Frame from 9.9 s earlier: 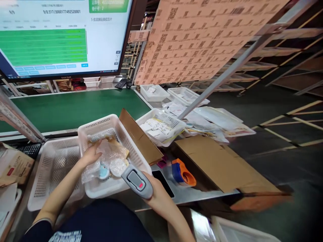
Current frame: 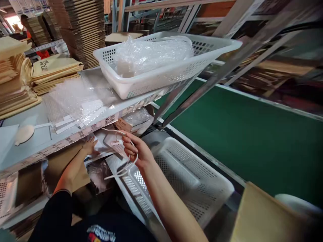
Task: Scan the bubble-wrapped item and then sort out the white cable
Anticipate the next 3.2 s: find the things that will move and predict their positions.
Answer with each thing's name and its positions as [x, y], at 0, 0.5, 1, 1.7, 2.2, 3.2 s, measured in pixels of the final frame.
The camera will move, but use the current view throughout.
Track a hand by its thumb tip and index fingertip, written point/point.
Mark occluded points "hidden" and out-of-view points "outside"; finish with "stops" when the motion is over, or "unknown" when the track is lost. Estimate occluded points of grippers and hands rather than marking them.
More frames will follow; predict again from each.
white cable: [127, 151] [126, 167] [126, 178] [137, 218] [129, 228] outside
left hand: [99, 153]/[97, 141] [99, 145]/[100, 143] [124, 165]/[121, 151] [125, 186]/[122, 181] [120, 196]/[121, 198] outside

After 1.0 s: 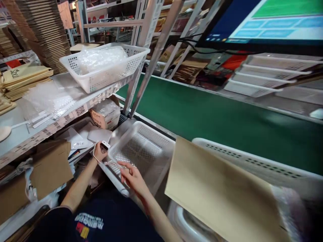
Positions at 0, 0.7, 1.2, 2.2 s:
white cable: [107, 160] [119, 189] [116, 201] [116, 211]
left hand: [107, 152]/[103, 142] [109, 169]/[107, 165] [105, 177]/[107, 180] [116, 225]/[119, 228]
right hand: [118, 166]/[116, 163] [145, 218]/[138, 203] unknown

